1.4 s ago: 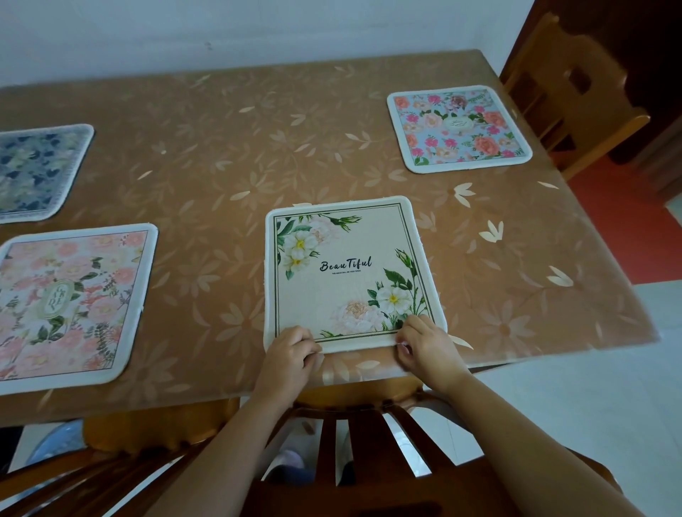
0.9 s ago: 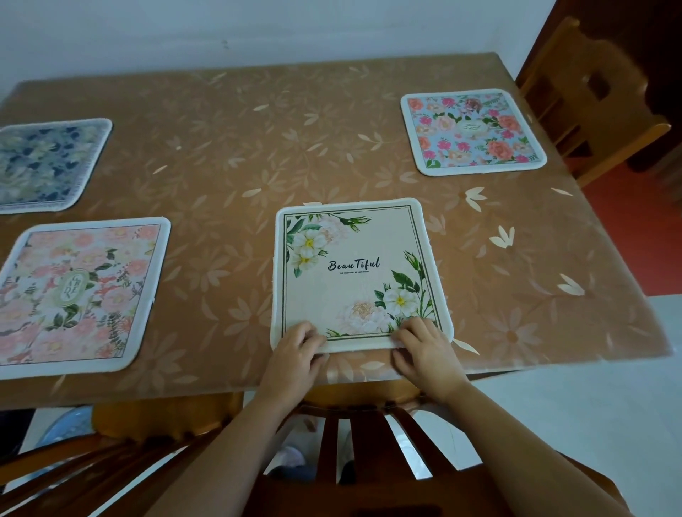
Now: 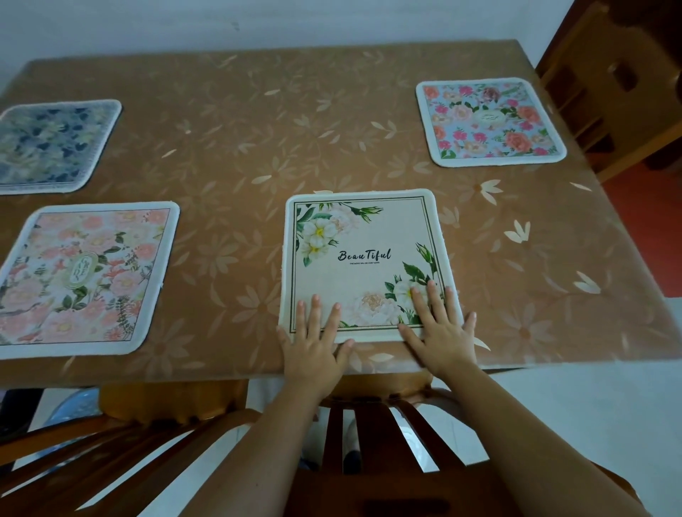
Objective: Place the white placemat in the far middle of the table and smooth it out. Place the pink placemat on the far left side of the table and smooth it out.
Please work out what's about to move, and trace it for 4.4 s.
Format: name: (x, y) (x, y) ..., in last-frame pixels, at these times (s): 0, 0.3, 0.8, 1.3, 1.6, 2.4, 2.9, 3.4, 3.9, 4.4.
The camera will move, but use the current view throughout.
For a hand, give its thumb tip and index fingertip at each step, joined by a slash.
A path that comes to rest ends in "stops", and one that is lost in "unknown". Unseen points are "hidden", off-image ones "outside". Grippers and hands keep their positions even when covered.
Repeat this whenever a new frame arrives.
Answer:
pink floral placemat: (81, 273) (81, 273) (81, 273) (81, 273) (81, 273) (81, 273) (71, 273) (63, 272) (72, 272) (122, 268)
left hand: (351, 338)/(336, 303) (323, 327)/(316, 297) (132, 343)/(128, 302) outside outside/(3, 325) (53, 352)/(61, 315) (48, 354)/(47, 337) (32, 343)/(36, 331) (46, 340)/(53, 328) (99, 346)/(103, 330)
right hand: (402, 322)/(420, 284) (386, 323)/(405, 292) (192, 351)/(204, 321) (22, 401)/(44, 356) (58, 355)/(78, 321) (59, 359)/(82, 319) (59, 351)/(77, 335) (71, 347)/(75, 339) (103, 339)/(96, 336) (151, 348)/(149, 341)

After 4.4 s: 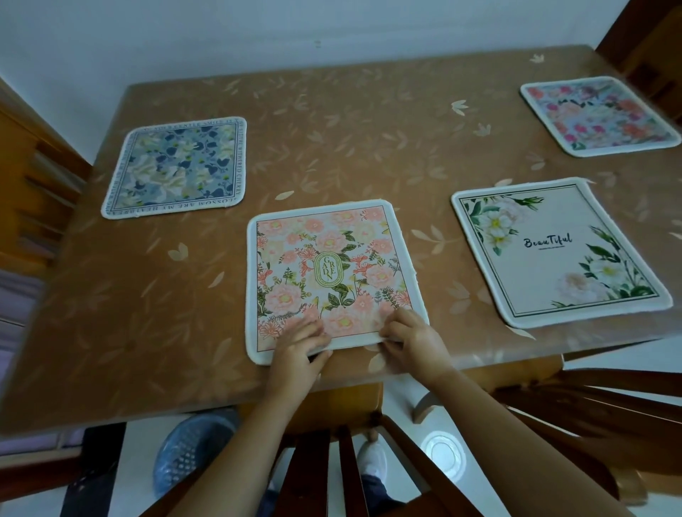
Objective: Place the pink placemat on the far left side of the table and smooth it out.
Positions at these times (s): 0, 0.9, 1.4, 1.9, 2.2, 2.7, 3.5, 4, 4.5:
left hand: (330, 350)/(329, 334) (317, 353)/(298, 315) (312, 357)/(298, 323) (306, 352)/(295, 345) (299, 349)/(292, 335) (327, 323)/(315, 294) (315, 244)/(303, 220) (323, 308)/(306, 278) (329, 334)/(316, 304)
right hand: (384, 346)/(387, 339) (379, 350)/(385, 329) (380, 352)/(385, 330) (381, 353)/(385, 333) (382, 348)/(385, 329) (333, 324)/(345, 285) (328, 239)/(343, 212) (339, 306)/(355, 272) (357, 332)/(358, 299)

